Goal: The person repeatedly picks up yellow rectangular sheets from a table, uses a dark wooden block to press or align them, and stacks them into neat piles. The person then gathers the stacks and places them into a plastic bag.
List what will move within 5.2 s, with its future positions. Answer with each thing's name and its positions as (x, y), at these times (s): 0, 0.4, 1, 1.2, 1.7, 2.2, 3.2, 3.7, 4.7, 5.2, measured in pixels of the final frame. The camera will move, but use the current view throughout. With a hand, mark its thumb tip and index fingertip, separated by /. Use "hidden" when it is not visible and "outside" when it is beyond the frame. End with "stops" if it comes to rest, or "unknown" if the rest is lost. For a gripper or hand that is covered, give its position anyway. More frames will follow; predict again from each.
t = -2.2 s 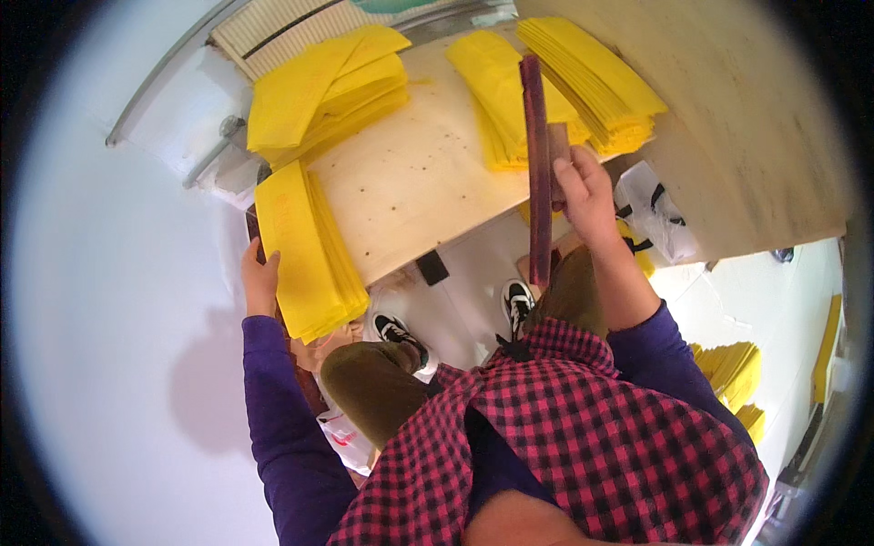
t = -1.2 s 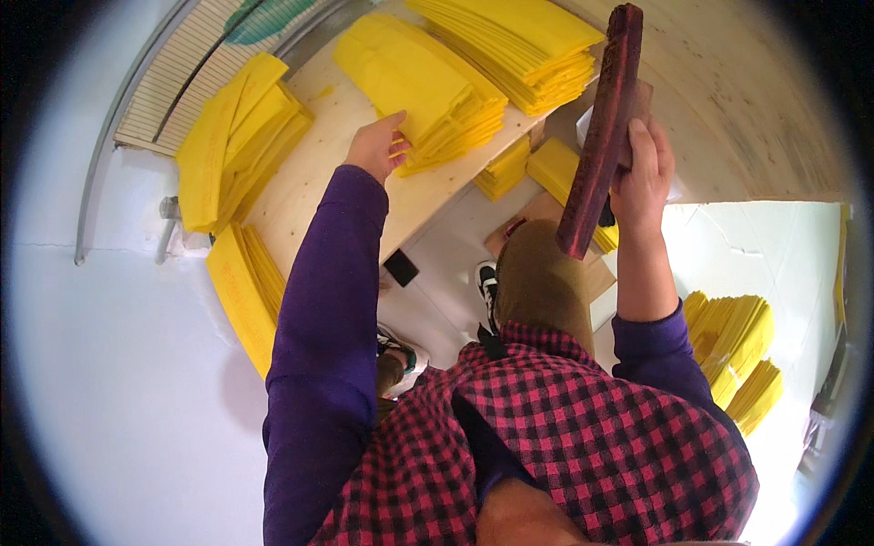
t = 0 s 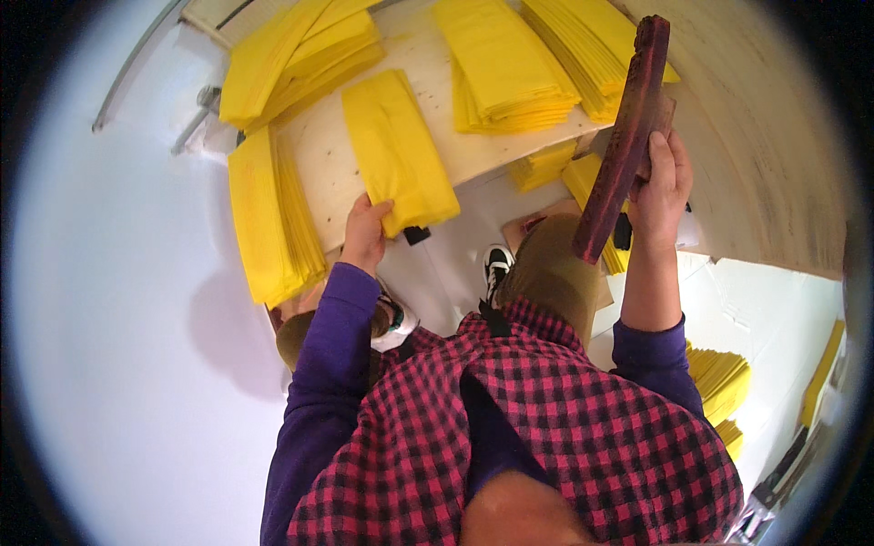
dark wooden stamp block: (632, 136) (497, 115) (389, 152) (398, 162) (405, 161) (415, 135) (484, 159) (466, 166) (418, 136) (652, 192)
yellow rectangular sheet: (399, 147) (392, 166) (393, 169) (397, 170) (402, 169) (399, 169) (390, 174) (251, 226) (268, 217) (265, 212)
left hand: (389, 198)/(390, 184) (406, 224)/(408, 222) (414, 233)/(415, 229) (414, 235)/(417, 229) (413, 237)/(400, 228) (400, 222)/(384, 208) (362, 155)/(365, 145) (224, 224)/(225, 200) (239, 223)/(223, 209) (318, 274)/(306, 255)
right hand: (655, 132)/(639, 127) (511, 104)/(513, 109) (376, 140)/(393, 133) (384, 149)/(401, 142) (393, 151)/(415, 145) (411, 120)/(431, 119) (494, 152)/(497, 160) (475, 158)/(477, 164) (416, 120)/(441, 118) (658, 197)/(673, 191)

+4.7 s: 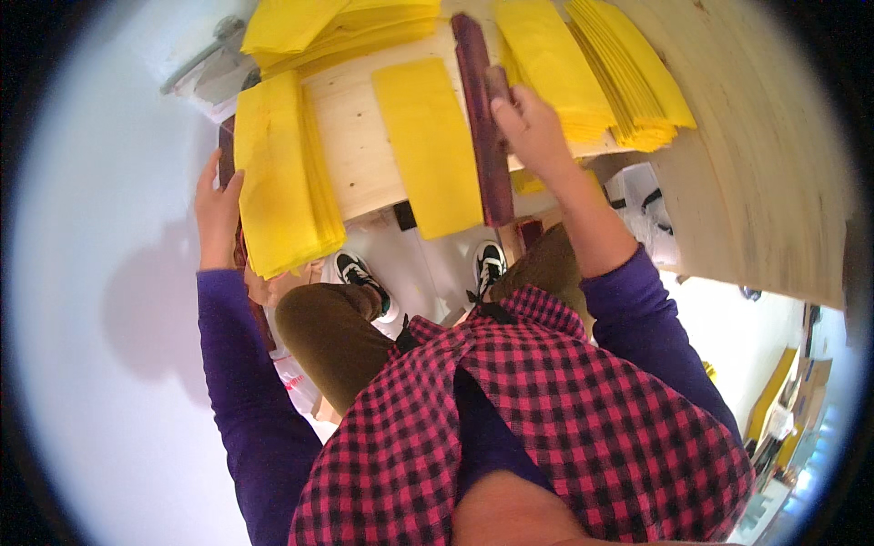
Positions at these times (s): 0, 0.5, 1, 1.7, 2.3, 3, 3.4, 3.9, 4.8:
dark wooden stamp block: (485, 116) (658, 213) (538, 264) (525, 268) (528, 261) (545, 258) (639, 198) (488, 108) (438, 141)
left hand: (238, 171)/(220, 152) (339, 242)/(326, 218) (344, 303)/(340, 287) (304, 333)/(282, 315) (298, 336)/(280, 318) (317, 337)/(303, 316) (390, 258)/(388, 252) (435, 215)/(441, 222) (442, 223)/(451, 225)
right hand: (494, 100)/(508, 105) (664, 218)/(675, 215) (545, 268)/(550, 267) (533, 268)/(530, 277) (531, 268)/(531, 271) (549, 267)/(556, 263) (639, 209)/(653, 207) (485, 99)/(503, 100) (434, 133)/(446, 135)

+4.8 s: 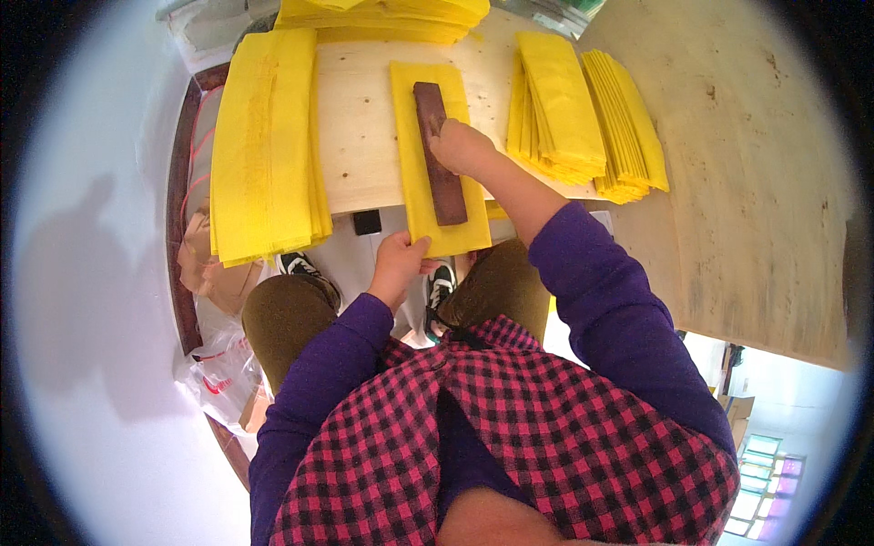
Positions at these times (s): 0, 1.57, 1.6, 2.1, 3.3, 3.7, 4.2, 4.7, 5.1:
dark wooden stamp block: (438, 152) (514, 169) (515, 169) (524, 168) (511, 168) (513, 170) (506, 164) (443, 140) (433, 147)
yellow rectangular sheet: (438, 158) (426, 154) (426, 153) (405, 162) (261, 126) stops
left hand: (427, 237)/(433, 240) (403, 138)/(393, 138) (402, 138)/(394, 137) (382, 125)/(383, 101) (225, 120)/(226, 94) (205, 145)/(197, 130) (203, 194)/(196, 180) (394, 263)/(387, 250) (411, 250)/(405, 229)
right hand: (439, 142)/(446, 147) (525, 170)/(523, 181) (526, 170)/(523, 180) (537, 169)/(529, 172) (521, 171)/(516, 178) (524, 173)/(520, 177) (517, 164)/(521, 169) (448, 123)/(454, 126) (433, 135)/(439, 135)

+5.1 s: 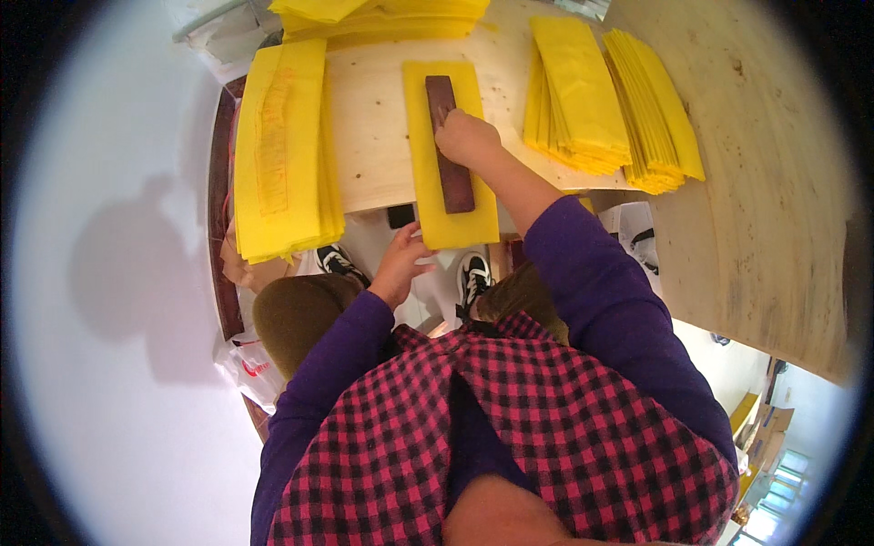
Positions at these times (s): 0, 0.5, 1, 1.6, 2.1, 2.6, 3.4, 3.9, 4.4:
dark wooden stamp block: (449, 142) (450, 142) (550, 141) (645, 166) (669, 182) (676, 195) (536, 142) (475, 132) (471, 138)
yellow rectangular sheet: (451, 153) (450, 153) (421, 153) (386, 155) (396, 138) stops
yellow rectangular sheet: (579, 85) (579, 85) (579, 85) (579, 85) (579, 85) (583, 84) (467, 138) (473, 144) (473, 144)
left hand: (429, 244)/(427, 223) (429, 221)/(439, 221) (385, 218)/(397, 211) (370, 257)/(369, 257) (558, 127)/(550, 129) (569, 100)/(566, 101) (462, 192)/(457, 187) (468, 214)/(462, 205) (473, 218)/(468, 207)
right hand: (447, 131)/(455, 130) (446, 126)/(457, 129) (560, 131)/(566, 142) (662, 165)/(654, 175) (684, 185)/(674, 189) (688, 199)/(679, 203) (546, 129)/(553, 132) (475, 117)/(481, 117) (472, 126)/(480, 125)

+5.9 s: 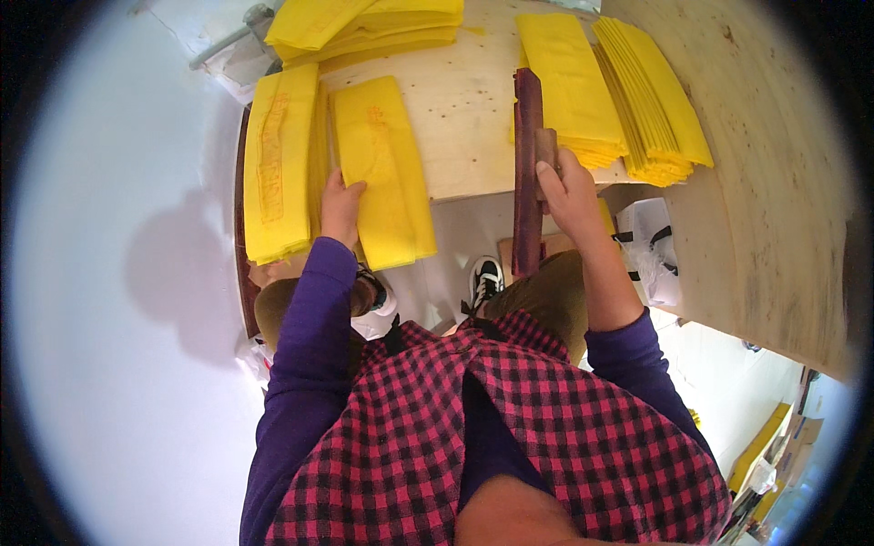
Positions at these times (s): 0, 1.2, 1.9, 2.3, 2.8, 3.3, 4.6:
dark wooden stamp block: (530, 171) (666, 199) (663, 192) (656, 182) (596, 145) (481, 137) (468, 134)
yellow rectangular sheet: (374, 169) (400, 127) stops
yellow rectangular sheet: (571, 79) (571, 88) (560, 81) (513, 101) (475, 132) (473, 136) (472, 142)
left hand: (363, 182)/(360, 164) (545, 100)/(535, 106) (529, 84)/(530, 83) (478, 121)/(483, 114) (455, 180)/(443, 168) (458, 204)/(446, 188) (463, 223)/(451, 191)
right hand: (539, 164)/(548, 168) (682, 201)/(676, 187) (677, 199)/(668, 187) (672, 190)/(663, 179) (612, 145)/(611, 150) (483, 123)/(502, 122) (463, 120)/(477, 123)

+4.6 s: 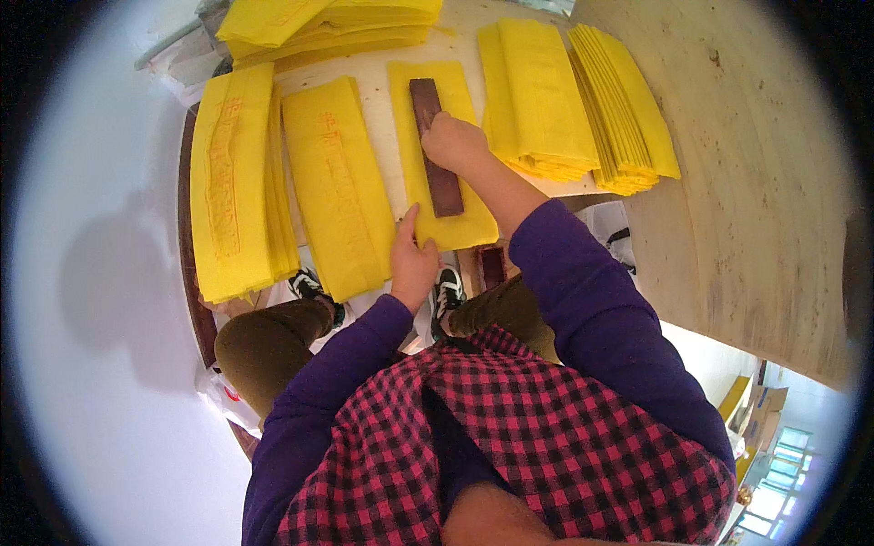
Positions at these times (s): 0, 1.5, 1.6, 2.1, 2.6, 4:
dark wooden stamp block: (436, 145) (538, 190) (535, 190) (534, 193) (548, 189) (579, 199)
yellow rectangular sheet: (441, 154) (437, 152) (433, 157) (408, 148) (368, 176) (408, 137)
yellow rectangular sheet: (544, 89) (544, 89) (544, 89) (544, 89) (544, 89) (561, 93)
left hand: (432, 241)/(417, 207) (414, 192)/(415, 173) (411, 197)/(412, 179) (381, 158)/(381, 118) (311, 215)/(293, 190) (531, 127)/(528, 118)
right hand: (432, 130)/(445, 132) (552, 183)/(557, 192) (550, 183)/(555, 191) (547, 186)/(550, 193) (561, 194)/(557, 200) (587, 208)/(584, 200)

